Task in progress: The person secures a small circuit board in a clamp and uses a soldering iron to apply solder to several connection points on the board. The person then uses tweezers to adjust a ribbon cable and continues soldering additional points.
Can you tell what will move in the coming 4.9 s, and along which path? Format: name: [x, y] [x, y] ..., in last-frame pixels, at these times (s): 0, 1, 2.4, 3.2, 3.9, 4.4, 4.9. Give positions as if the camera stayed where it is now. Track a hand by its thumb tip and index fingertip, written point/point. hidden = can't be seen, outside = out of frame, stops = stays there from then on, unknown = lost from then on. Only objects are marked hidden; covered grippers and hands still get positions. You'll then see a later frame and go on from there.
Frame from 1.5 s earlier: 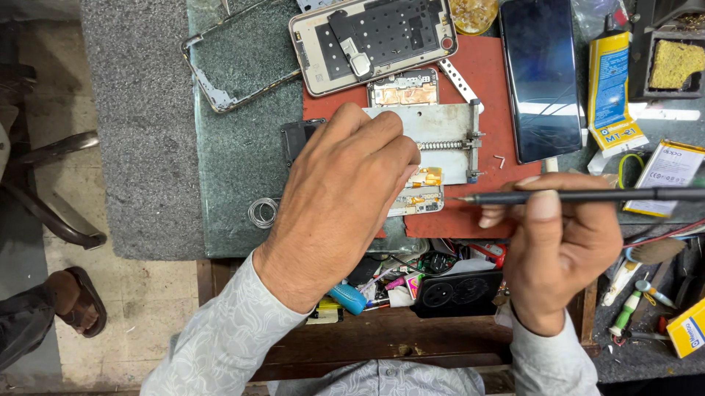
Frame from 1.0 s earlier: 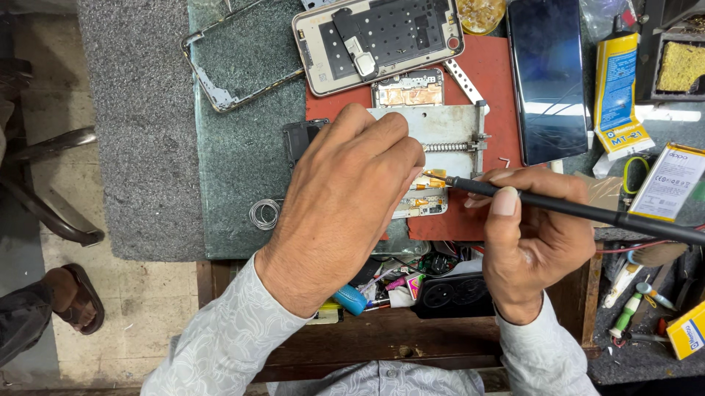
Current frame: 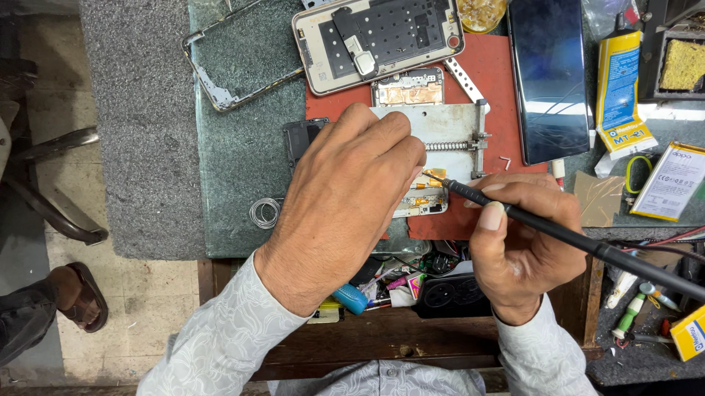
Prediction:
black soldering iron: [556, 231] [568, 229] [596, 253] [557, 276] [525, 292] [519, 291] [510, 285]
small circuit board with orange ribbon cable: [427, 179] [428, 179] [424, 194] stops
left hand: [421, 173]/[412, 164] [402, 179]/[411, 160] [399, 203]/[413, 178] [408, 224]/[414, 195] [399, 223]/[409, 201] [392, 230]/[407, 205] [397, 227]/[407, 208]
right hand: [491, 201]/[510, 192] [519, 206]/[530, 195] [565, 238]/[569, 225] [522, 248]/[525, 235] [498, 252]/[508, 238] [493, 255]/[491, 232] [472, 249]/[482, 231]

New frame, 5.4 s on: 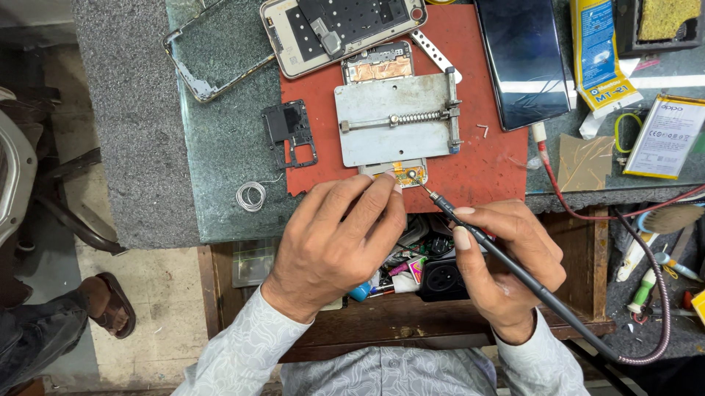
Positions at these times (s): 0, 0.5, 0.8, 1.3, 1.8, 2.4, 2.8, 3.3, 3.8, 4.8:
black soldering iron: [504, 260] [502, 260] [556, 253] [558, 209] [555, 206] [544, 186] [538, 210] [555, 191] [549, 191] [541, 173]
left hand: [386, 208]/[391, 194] [388, 211]/[390, 196] [383, 216]/[393, 193] [378, 224]/[401, 194] [382, 223]/[402, 196] [383, 225]/[402, 195] [384, 232]/[403, 194] [387, 229]/[403, 196] [389, 232]/[402, 196] [386, 235]/[401, 195]
right hand: [462, 225]/[467, 210] [460, 225]/[466, 208] [476, 217]/[485, 203] [470, 191]/[476, 184] [469, 191]/[476, 184] [451, 194]/[463, 174] [441, 204]/[455, 184] [490, 179]/[486, 164] [461, 185]/[469, 172] [444, 184]/[450, 168]

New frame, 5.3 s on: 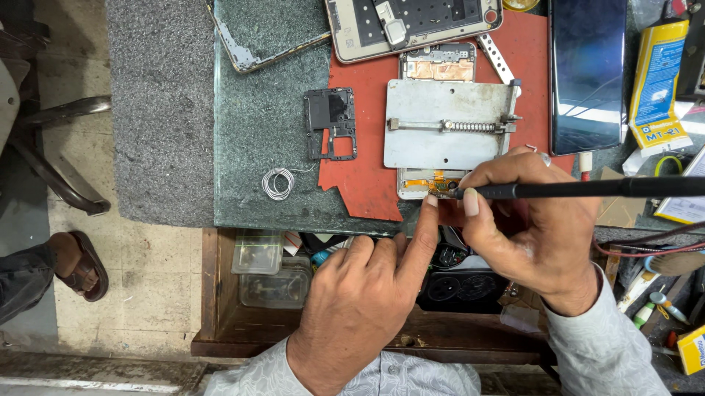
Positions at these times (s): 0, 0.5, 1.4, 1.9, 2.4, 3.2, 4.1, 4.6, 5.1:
black soldering iron: [578, 189] [580, 185] [607, 243] [612, 253] [609, 254] [489, 209] [491, 212] [489, 207] [486, 207]
metal spring clamp plate: [449, 124] [449, 124] [449, 124] [449, 124] [449, 124] [449, 124] [458, 128] [459, 129] [455, 110]
small circuit board with orange ribbon cable: [439, 184] [438, 185] [436, 186] [453, 184] [441, 176] [433, 170] [430, 169] [430, 166] [431, 162]
left hand: [405, 245]/[430, 202] [405, 256]/[429, 202] [389, 253]/[424, 199] [426, 203]/[441, 175] [432, 166]/[434, 148] [431, 150]/[428, 135] [417, 132]/[424, 109] [415, 136]/[432, 103] [410, 114]/[422, 88]
right hand: [469, 194]/[478, 180] [468, 196]/[477, 180] [546, 205]/[563, 194] [537, 197]/[555, 182] [524, 189]/[540, 172] [451, 168]/[476, 158] stops

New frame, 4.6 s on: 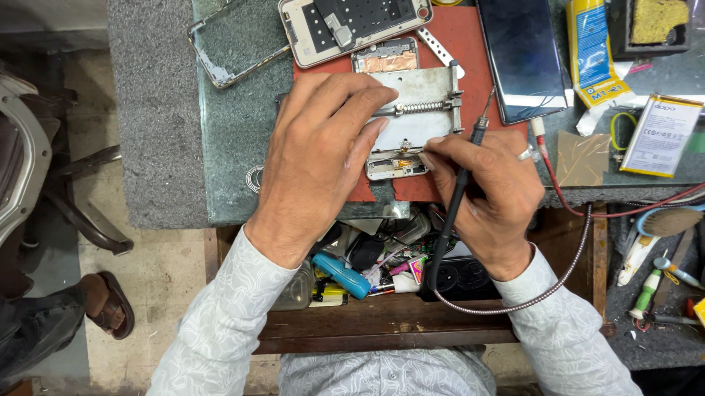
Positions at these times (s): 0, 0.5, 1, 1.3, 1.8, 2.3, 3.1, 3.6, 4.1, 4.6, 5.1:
black soldering iron: [460, 185] [458, 186] [456, 177] [454, 175] [456, 171] [455, 169] [465, 167] [550, 210] [537, 200] stops
metal spring clamp plate: [405, 108] [400, 93] [400, 81] stops
left hand: [381, 127]/[388, 94] [375, 109]/[381, 84] [374, 171]/[383, 142] [381, 138]/[381, 122] [397, 133]/[387, 121] [398, 135]/[388, 123] [403, 131]/[391, 116] [400, 120]/[391, 114] [400, 114]/[398, 109] [401, 117]/[406, 106] [400, 117]/[398, 112]
right hand: [424, 157]/[440, 145] [424, 153]/[439, 142] [424, 147]/[438, 131] [423, 144]/[437, 128] [421, 146]/[438, 126] [424, 147]/[439, 121] [438, 139]/[452, 111] [485, 165]/[489, 149] [451, 167]/[457, 153] [447, 166]/[451, 151] [461, 164]/[464, 151]

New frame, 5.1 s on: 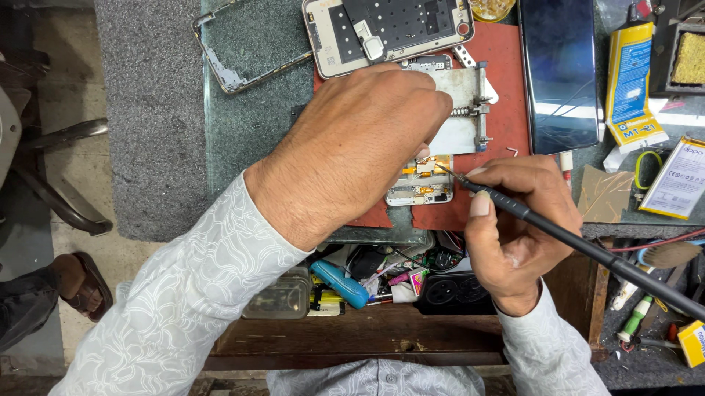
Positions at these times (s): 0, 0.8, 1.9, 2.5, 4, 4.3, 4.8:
black soldering iron: [560, 233] [581, 230] [472, 240] [472, 247] [462, 233] [452, 234] [452, 236]
small circuit board with orange ribbon cable: [430, 166] [431, 198] [427, 203] [429, 199] [443, 175] [435, 170] [435, 174]
left hand: [423, 137]/[421, 131] [534, 316]/[532, 289] [406, 270]/[419, 244] [402, 214]/[407, 196] [418, 161]/[421, 144] [415, 151]/[416, 137] [421, 148]/[418, 136]
right hand: [481, 189]/[485, 175] [536, 173]/[524, 148] [443, 189]/[451, 180] [441, 195]/[449, 186] [434, 184]/[442, 169] [434, 190]/[431, 172] [436, 191]/[437, 173]

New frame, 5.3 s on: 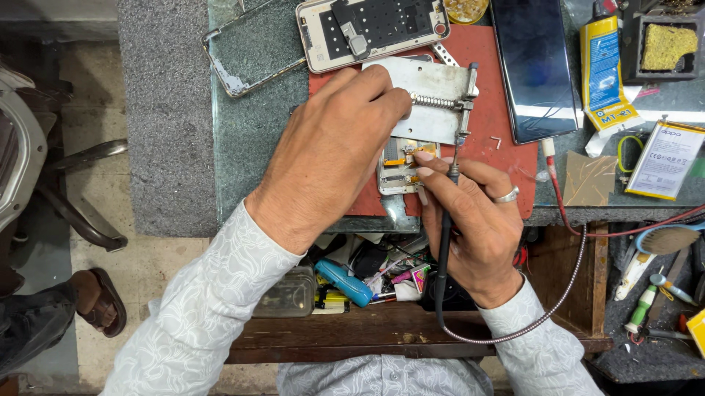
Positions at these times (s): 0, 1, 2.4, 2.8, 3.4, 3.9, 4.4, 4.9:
black soldering iron: [446, 225] [490, 239] [536, 200] [534, 203] [535, 204] [534, 196] [535, 198] [536, 203]
left hand: [385, 130]/[400, 111] [408, 141]/[406, 123] [407, 129]/[405, 119] stops
right hand: [426, 188]/[425, 171] [459, 197]/[463, 164] [447, 173]/[449, 163] stops

